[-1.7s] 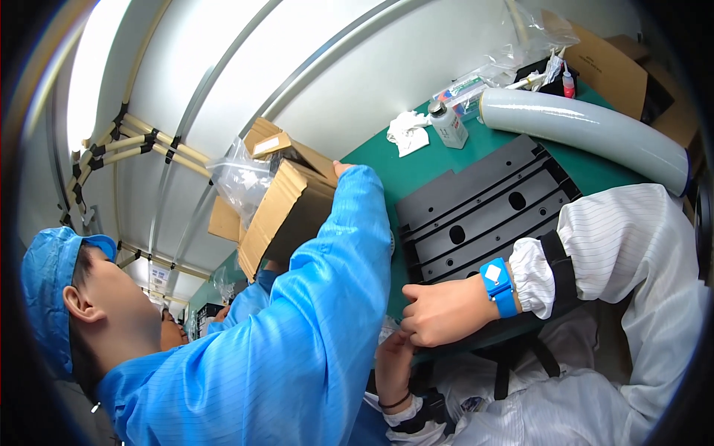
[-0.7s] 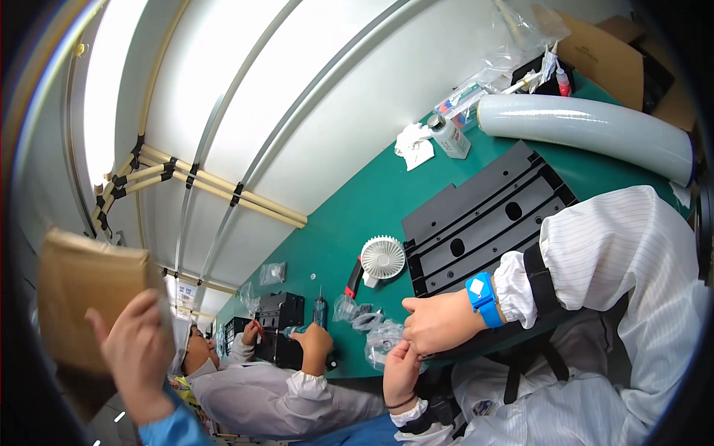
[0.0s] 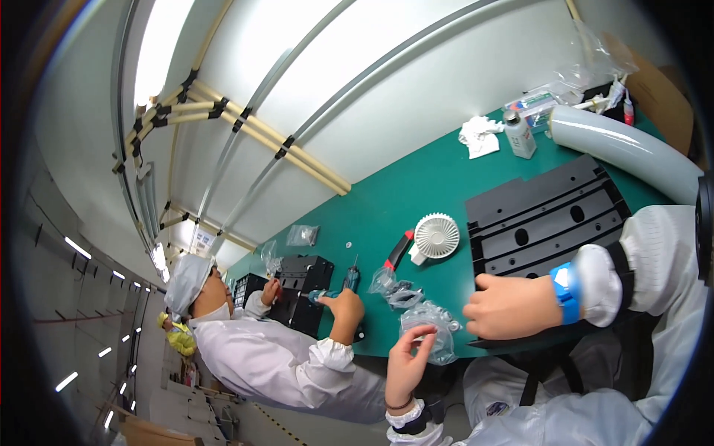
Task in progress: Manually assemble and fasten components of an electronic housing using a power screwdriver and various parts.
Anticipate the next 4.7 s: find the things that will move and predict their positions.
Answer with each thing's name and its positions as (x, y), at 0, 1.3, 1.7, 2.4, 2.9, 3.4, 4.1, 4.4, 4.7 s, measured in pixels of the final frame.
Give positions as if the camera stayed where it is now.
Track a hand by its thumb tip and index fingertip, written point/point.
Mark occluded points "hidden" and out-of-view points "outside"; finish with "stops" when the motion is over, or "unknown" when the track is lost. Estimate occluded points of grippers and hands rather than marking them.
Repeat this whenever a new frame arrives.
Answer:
small white plastic roller: hidden (400, 345) (460, 324) (485, 272) hidden hidden hidden hidden hidden
left hand: (431, 335)/(433, 329) (399, 339)/(398, 335) (455, 326)/(459, 316) (480, 272)/(488, 265) (479, 290)/(482, 277) (482, 289)/(485, 272) (451, 294)/(446, 277) (386, 289)/(387, 283) (413, 297)/(411, 298)
right hand: (490, 329)/(489, 322) (412, 359)/(404, 337) (461, 341)/(455, 318) (492, 274)/(485, 267) (494, 267)/(488, 264) (500, 272)/(496, 268) (497, 273)/(491, 268) (492, 270)/(485, 264) (492, 273)/(484, 268)

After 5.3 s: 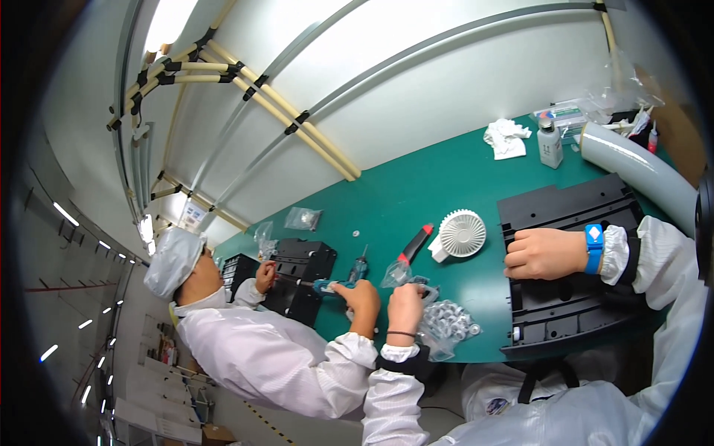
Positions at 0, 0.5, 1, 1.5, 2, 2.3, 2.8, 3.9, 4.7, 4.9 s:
tiny dark screw: hidden hidden hidden hidden hidden hidden hidden (418, 257) (509, 276) hidden
left hand: (420, 294)/(420, 291) (424, 291)/(420, 292) (426, 286)/(427, 282) (505, 275)/(506, 270) (508, 277)/(509, 270) (501, 284)/(500, 265) (388, 270)/(389, 269) (417, 263)/(412, 262) (506, 282)/(506, 275) (504, 280)/(503, 276)

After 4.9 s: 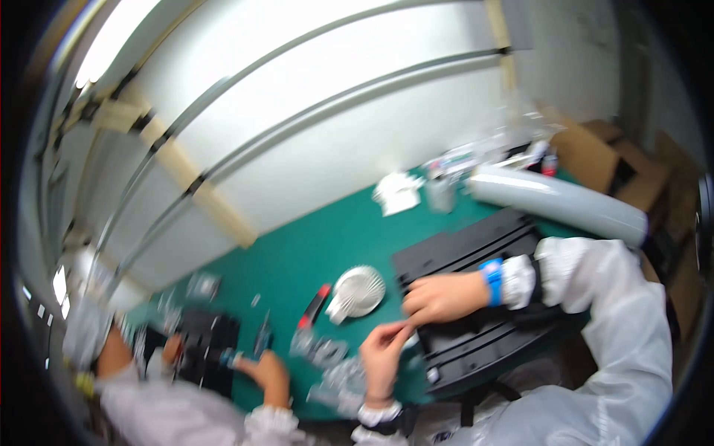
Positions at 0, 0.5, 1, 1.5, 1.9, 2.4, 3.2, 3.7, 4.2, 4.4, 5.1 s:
left hand: (403, 331)/(401, 327) (387, 329)/(391, 331) (395, 329)/(398, 321) (403, 333)/(401, 323) (403, 331)/(403, 321) (404, 331)/(401, 319) (402, 333)/(393, 320) (393, 334)/(381, 320) (403, 326)/(407, 318) (398, 330)/(396, 314) (403, 329)/(385, 316)
right hand: (423, 326)/(413, 325) (393, 331)/(393, 325) (419, 328)/(415, 323) (419, 326)/(407, 326) (421, 325)/(407, 326) unknown

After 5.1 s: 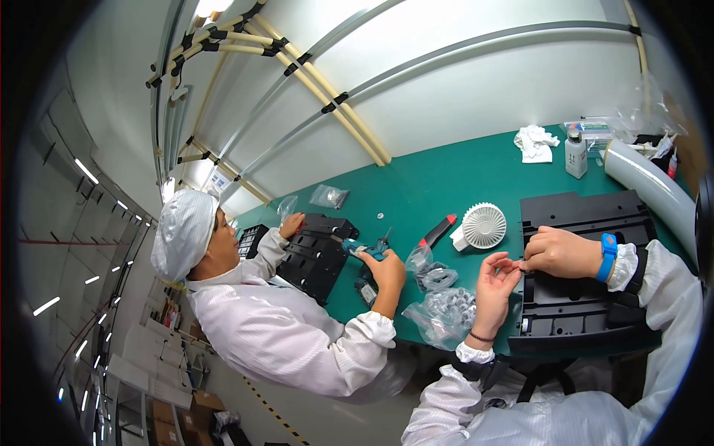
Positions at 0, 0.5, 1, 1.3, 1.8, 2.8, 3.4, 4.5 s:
small white plastic roller: hidden hidden hidden (430, 311) (501, 266) (535, 214) hidden hidden
clear bag of white rollers: (442, 317) (444, 318) (462, 308) (452, 312) (451, 305) stops
small clear bag of screws: (419, 260) (419, 260) (419, 260) (419, 260) (419, 260) (419, 260) (419, 260) (435, 255)
left hand: (518, 272)/(507, 254) (426, 340)/(435, 334) (456, 311)/(453, 305) (435, 311)/(431, 306) (484, 271)/(494, 264) (516, 235)/(519, 224) (519, 240)/(523, 224) (419, 245)/(423, 245)
right hand: (533, 271)/(530, 269) (531, 270)/(519, 265) (539, 288)/(534, 279) (533, 283)/(532, 275) (522, 278)/(505, 261) (535, 212)/(544, 218) (532, 225)/(543, 225) (523, 224)/(534, 230)

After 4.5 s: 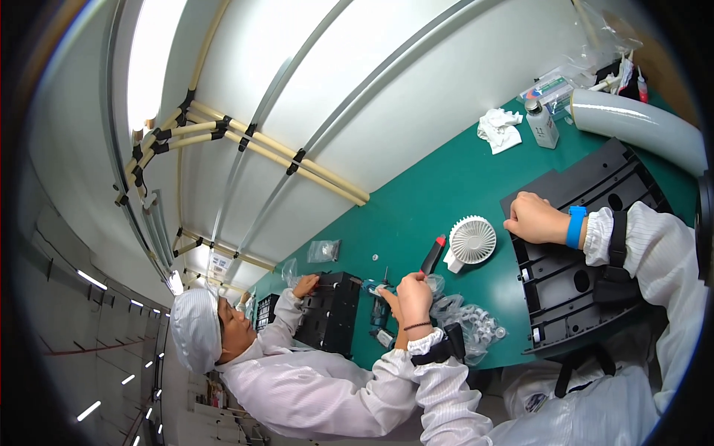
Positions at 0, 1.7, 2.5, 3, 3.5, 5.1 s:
small clear bag of screws: (433, 284) hidden hidden hidden hidden (420, 291)
left hand: (414, 279)/(419, 276) (423, 289)/(419, 292) (427, 292)/(423, 288) (430, 299)/(426, 296) (429, 294)/(432, 295) (445, 311)/(446, 311)

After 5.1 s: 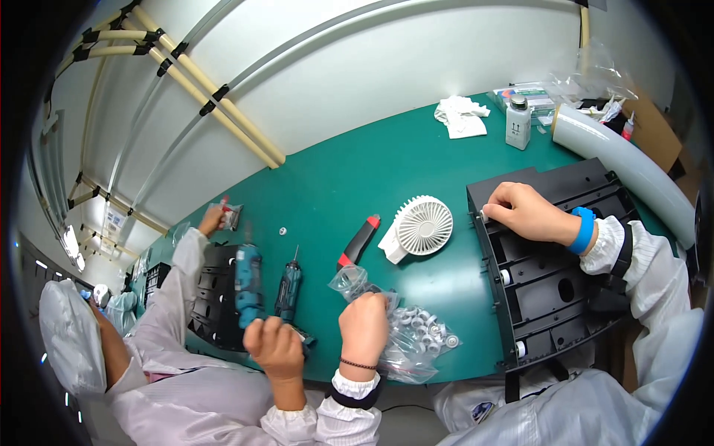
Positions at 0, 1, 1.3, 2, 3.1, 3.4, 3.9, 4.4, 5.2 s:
small clear bag of screws: (349, 281) (349, 281) (349, 281) (349, 281) (356, 284) stops
thin metal pin: hidden (431, 264) (467, 218) (475, 216) hidden hidden hidden hidden hidden
left hand: (381, 307)/(382, 308) (425, 271)/(419, 269) (461, 223)/(455, 225) (471, 219)/(467, 216) (350, 281)/(351, 275) (351, 280)/(347, 278) (366, 278)/(355, 271) (366, 280)/(359, 272) (427, 245)/(426, 232)
right hand: (487, 210)/(496, 214) (486, 211)/(495, 216) (482, 214)/(487, 217) (483, 214)/(490, 217) (484, 211)/(492, 214) (484, 212)/(492, 214) (485, 210)/(494, 212) (484, 211)/(492, 214) (476, 213)/(482, 217)

